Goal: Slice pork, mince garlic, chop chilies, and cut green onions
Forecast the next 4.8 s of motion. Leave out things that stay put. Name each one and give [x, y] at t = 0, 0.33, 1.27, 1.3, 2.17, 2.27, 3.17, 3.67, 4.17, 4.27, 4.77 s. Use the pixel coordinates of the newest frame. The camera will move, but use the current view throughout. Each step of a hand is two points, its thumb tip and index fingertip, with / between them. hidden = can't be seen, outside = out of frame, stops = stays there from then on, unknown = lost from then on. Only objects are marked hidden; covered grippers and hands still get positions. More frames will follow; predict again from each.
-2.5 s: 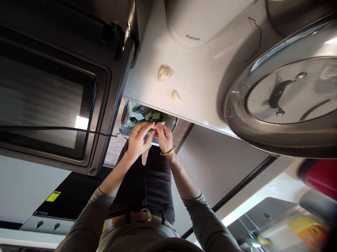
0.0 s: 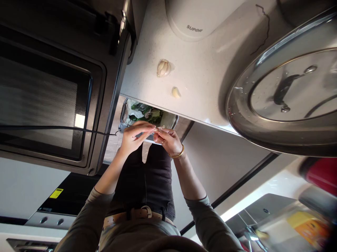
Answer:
small garlic clove: [156, 129] [158, 131] [153, 130] [153, 130] [156, 129] [155, 127] [154, 125] [155, 128] [156, 127] [156, 125] [154, 122]
left hand: [150, 133]/[154, 130] [152, 135]/[157, 134] [147, 128]/[148, 127] [146, 127]/[147, 126] [153, 132]/[154, 130] [153, 132]/[153, 130] [149, 131]/[152, 129] [152, 133]/[154, 131] [152, 131]/[156, 127] [152, 129]/[156, 123] [150, 127]/[155, 119]
right hand: [158, 129]/[153, 137] [157, 133]/[158, 141] [154, 133]/[154, 135] [154, 133]/[154, 136] [156, 127]/[156, 132] [156, 125]/[158, 133] [154, 128]/[149, 133] [154, 131]/[153, 136] [157, 126]/[156, 132] [159, 126]/[155, 129] [155, 126]/[152, 121]

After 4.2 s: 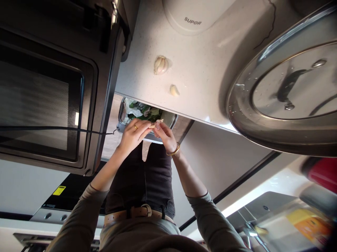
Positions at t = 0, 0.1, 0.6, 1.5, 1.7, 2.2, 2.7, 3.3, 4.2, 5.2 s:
left hand: [150, 130]/[154, 126] [149, 128]/[154, 122] [148, 126]/[153, 117] [145, 121]/[148, 119] [147, 123]/[149, 120] [150, 126]/[151, 124] [149, 127]/[151, 125] [151, 125]/[152, 122] [150, 125]/[151, 123] [144, 123]/[145, 122]
right hand: [155, 126]/[154, 131] [156, 125]/[153, 129] [153, 125]/[150, 120] [156, 124]/[152, 120] [157, 123]/[153, 118] [155, 124]/[152, 117] [157, 122]/[151, 119] [155, 122]/[150, 118] [154, 125]/[154, 115] [155, 125]/[153, 119]

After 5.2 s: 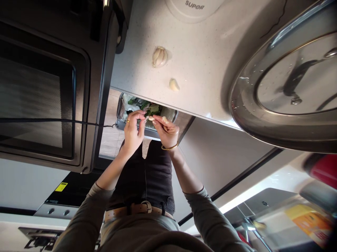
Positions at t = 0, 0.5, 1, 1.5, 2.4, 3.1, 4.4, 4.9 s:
small garlic clove: [151, 118] [153, 120] [155, 121] [153, 123] [182, 89] stops
plump garlic clove: hidden hidden hidden hidden hidden [163, 124] [155, 124] [155, 125]
left hand: [142, 119]/[143, 118] [149, 122]/[152, 117] [150, 124]/[153, 121] [149, 128]/[153, 126] [151, 121]/[153, 115] [151, 119]/[153, 115] [155, 125]/[153, 128] [154, 124]/[152, 134]
right hand: [154, 122]/[152, 116] [155, 122]/[154, 119] [156, 120]/[156, 117] [153, 122]/[152, 120] [167, 117]/[164, 111] [166, 115]/[158, 114] [156, 119]/[158, 128] [159, 121]/[156, 129]

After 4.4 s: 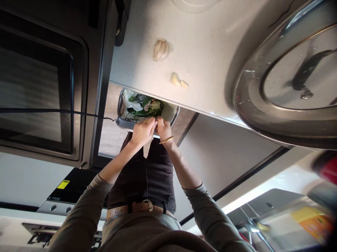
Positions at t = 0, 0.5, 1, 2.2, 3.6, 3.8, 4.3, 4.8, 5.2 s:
plump garlic clove: [156, 121] [156, 122] [157, 124] [152, 121] [155, 125] [157, 125] [156, 124] [155, 126] [159, 128]
left hand: [156, 122]/[154, 125] [155, 120]/[153, 131] [156, 126]/[155, 128] [148, 116]/[148, 119] [154, 124]/[148, 128] [154, 124]/[148, 128] [153, 121]/[153, 126] [152, 125]/[151, 128] [156, 127]/[155, 130]
right hand: [157, 116]/[159, 125] [160, 117]/[157, 126] [159, 116]/[157, 124] [151, 122]/[153, 119] [158, 127]/[159, 124] [160, 127]/[161, 124] [160, 123]/[161, 123] [158, 127]/[159, 125] [164, 128]/[163, 126]

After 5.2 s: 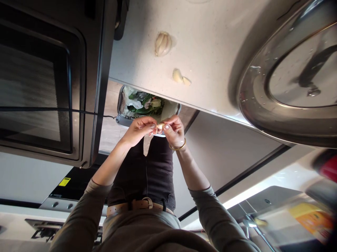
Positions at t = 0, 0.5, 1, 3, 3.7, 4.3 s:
plump garlic clove: [160, 127] [156, 126] [160, 120] hidden [188, 74] [188, 74]
partial garlic bulb: [163, 43] [163, 43] [163, 43] [163, 43] [153, 115] [152, 117]
left hand: [157, 126]/[156, 128] [154, 121]/[157, 121] [155, 125]/[158, 119] [153, 113]/[152, 113] [153, 117]/[154, 109] [150, 118]/[151, 113]
right hand: [165, 126]/[164, 124] [160, 128]/[161, 126] [161, 120]/[159, 117] [189, 80]/[200, 65] [153, 116]/[154, 113] [149, 117]/[153, 126]

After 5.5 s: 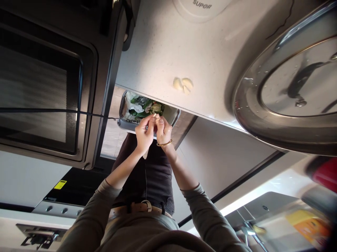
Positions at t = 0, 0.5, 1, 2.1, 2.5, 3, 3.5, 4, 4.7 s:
partial garlic bulb: [156, 119] [158, 123] [155, 123] [161, 133] [161, 132] [164, 131] [166, 129] [168, 128] [157, 124]
tiny garlic clove: hidden hidden hidden [154, 122] [155, 118] [153, 119] [158, 116] [175, 94] [175, 94]
left hand: [155, 119]/[157, 117] [154, 117]/[154, 114] [154, 120]/[153, 124] [149, 120]/[149, 129] [144, 115]/[145, 125] [151, 119]/[153, 124] [153, 117]/[155, 126] [165, 133]/[165, 124] [154, 125]/[155, 123]
right hand: [159, 119]/[154, 125] [163, 114]/[158, 122] [155, 118]/[155, 126] [157, 115]/[157, 126] [160, 113]/[158, 123] [151, 122]/[152, 117] [159, 118]/[158, 115] [175, 120]/[168, 108] [160, 119]/[158, 125]

